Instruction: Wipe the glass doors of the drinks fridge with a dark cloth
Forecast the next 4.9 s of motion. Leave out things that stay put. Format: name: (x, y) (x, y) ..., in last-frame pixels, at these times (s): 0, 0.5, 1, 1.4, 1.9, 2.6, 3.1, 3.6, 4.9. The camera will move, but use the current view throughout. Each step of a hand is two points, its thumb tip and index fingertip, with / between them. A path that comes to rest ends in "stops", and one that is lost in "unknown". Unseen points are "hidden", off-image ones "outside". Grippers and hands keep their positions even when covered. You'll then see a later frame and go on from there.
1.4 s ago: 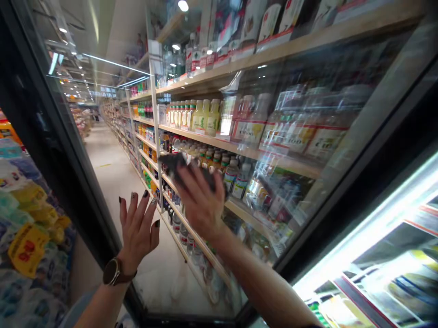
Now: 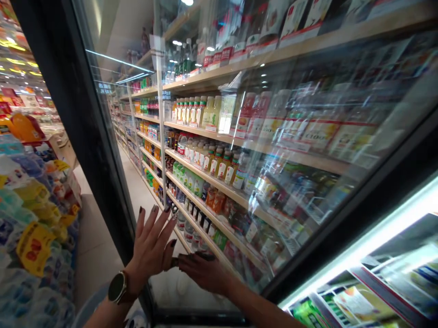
dark cloth: (190, 259) (214, 226) (290, 186) (360, 128) (337, 117) outside hidden hidden (231, 196)
black-framed glass fridge door: (222, 150) (230, 150) (257, 146) (255, 148) (246, 143) (234, 117) (235, 98) hidden (239, 112)
left hand: (169, 238)/(174, 221) (192, 234)/(201, 216) (223, 219)/(239, 201) (223, 217)/(238, 199) (205, 205)/(223, 188) (175, 184)/(185, 160) (171, 171)/(180, 144) unknown
right hand: (187, 269)/(178, 264) (223, 240)/(209, 232) (281, 213)/(274, 196) (332, 164)/(339, 138) (309, 152)/(312, 124) outside outside outside (231, 208)/(228, 189)

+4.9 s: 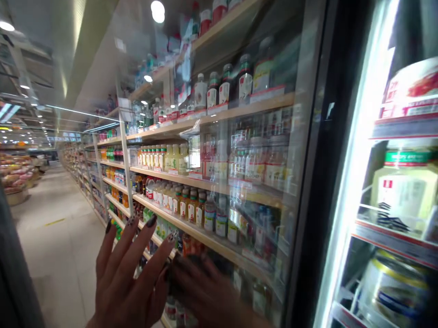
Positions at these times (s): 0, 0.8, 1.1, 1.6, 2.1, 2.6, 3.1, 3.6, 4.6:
dark cloth: (183, 271) (253, 254) (196, 317) outside outside (169, 298) (174, 307) (210, 303) (232, 257)
black-framed glass fridge door: (168, 182) (180, 206) (181, 208) (180, 219) (176, 222) (162, 208) (170, 203) (186, 196) (190, 195)
left hand: (157, 267)/(172, 244) (158, 289)/(176, 265) (144, 295)/(164, 274) (137, 305)/(157, 288) (132, 316)/(155, 299) (111, 315)/(127, 295) (128, 310)/(144, 289) (155, 294)/(168, 270) (163, 294)/(178, 273)
right hand: (185, 289)/(177, 263) (224, 295)/(233, 265) outside/(182, 325) outside outside outside/(144, 304) (146, 323)/(148, 305) (191, 308)/(191, 280) (208, 283)/(209, 259)

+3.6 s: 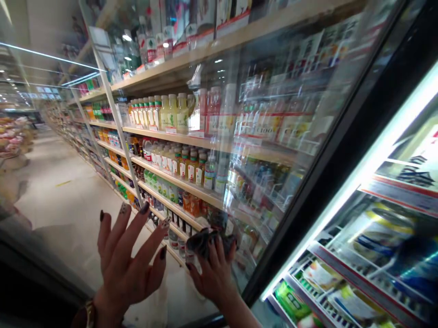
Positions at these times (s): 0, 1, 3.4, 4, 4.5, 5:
dark cloth: (209, 242) (233, 208) hidden hidden (213, 188) (255, 210)
black-framed glass fridge door: (185, 146) (189, 147) (175, 146) (194, 156) (201, 160) (203, 161)
left hand: (157, 240)/(167, 222) (165, 240)/(178, 224) (171, 223)/(195, 209) (193, 239)/(218, 231) (210, 218)/(245, 210) (235, 221)/(262, 214)
right hand: (192, 246)/(192, 227) (208, 229)/(210, 209) unknown

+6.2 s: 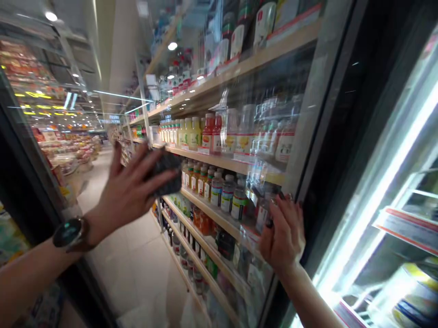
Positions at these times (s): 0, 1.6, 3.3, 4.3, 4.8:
dark cloth: (163, 171) hidden (199, 310) (148, 238) (120, 198)
black-framed glass fridge door: (181, 169) (178, 177) (183, 175) (176, 174) (177, 175)
right hand: (266, 223)/(272, 204) (264, 224)/(265, 206) (268, 225)/(265, 207) stops

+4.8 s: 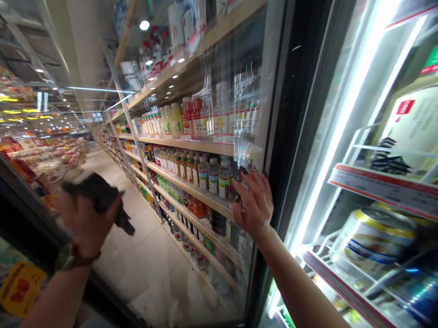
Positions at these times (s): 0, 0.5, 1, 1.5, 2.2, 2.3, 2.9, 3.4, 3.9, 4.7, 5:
dark cloth: (98, 194) (66, 132) (94, 125) (153, 101) (223, 198) (245, 86) (187, 78) (29, 64) outside (153, 208) (159, 186)
black-framed glass fridge door: (151, 164) (153, 162) (151, 159) (153, 157) (151, 150) (152, 150) (152, 148) (155, 153) (153, 152) stops
left hand: (121, 197)/(101, 193) (125, 189)/(121, 166) (133, 165)/(122, 134) (168, 150)/(174, 122) (209, 205)/(229, 200) (222, 141)/(247, 120) (196, 149)/(213, 121) (94, 136)/(90, 102) (52, 155)/(21, 121) (158, 223)/(169, 216) (163, 210)/(145, 198)
right hand: (238, 198)/(233, 183) (238, 199)/(233, 185) (239, 199)/(231, 187) (239, 199)/(233, 187) (246, 209)/(267, 194) unknown

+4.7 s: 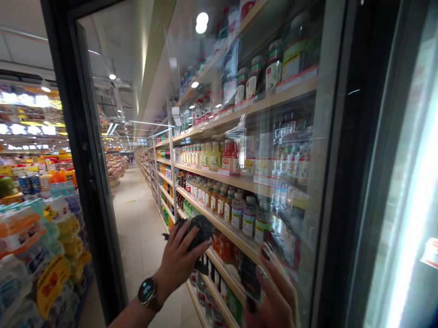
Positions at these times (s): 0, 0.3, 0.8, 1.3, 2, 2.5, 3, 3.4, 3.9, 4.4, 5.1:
dark cloth: (196, 233) (214, 215) (269, 231) (284, 251) (162, 256) (168, 280) (186, 298) (193, 286) (172, 243) (193, 185) (158, 72)
black-framed glass fridge door: (212, 187) (211, 184) (192, 184) (175, 194) (179, 200) (187, 201) (192, 201) (187, 198) (157, 181) (165, 167) (170, 167)
left hand: (197, 250)/(212, 246) (208, 238)/(205, 223) (165, 231)/(172, 218) (156, 233)/(161, 221) (151, 249)/(155, 239) (159, 263)/(166, 256) (160, 267)/(168, 260) (153, 264)/(159, 257) (147, 245)/(159, 240) (166, 180)/(170, 156) (146, 185)/(131, 159)
right hand: (248, 290)/(257, 271) (210, 235)/(224, 209) (262, 229)/(266, 210) (259, 248)/(282, 233) (164, 272)/(160, 256) (167, 291)/(164, 277) (190, 309)/(194, 289) (194, 296)/(196, 277) (181, 250)/(166, 242) (208, 186)/(190, 183) (171, 107)/(153, 99)

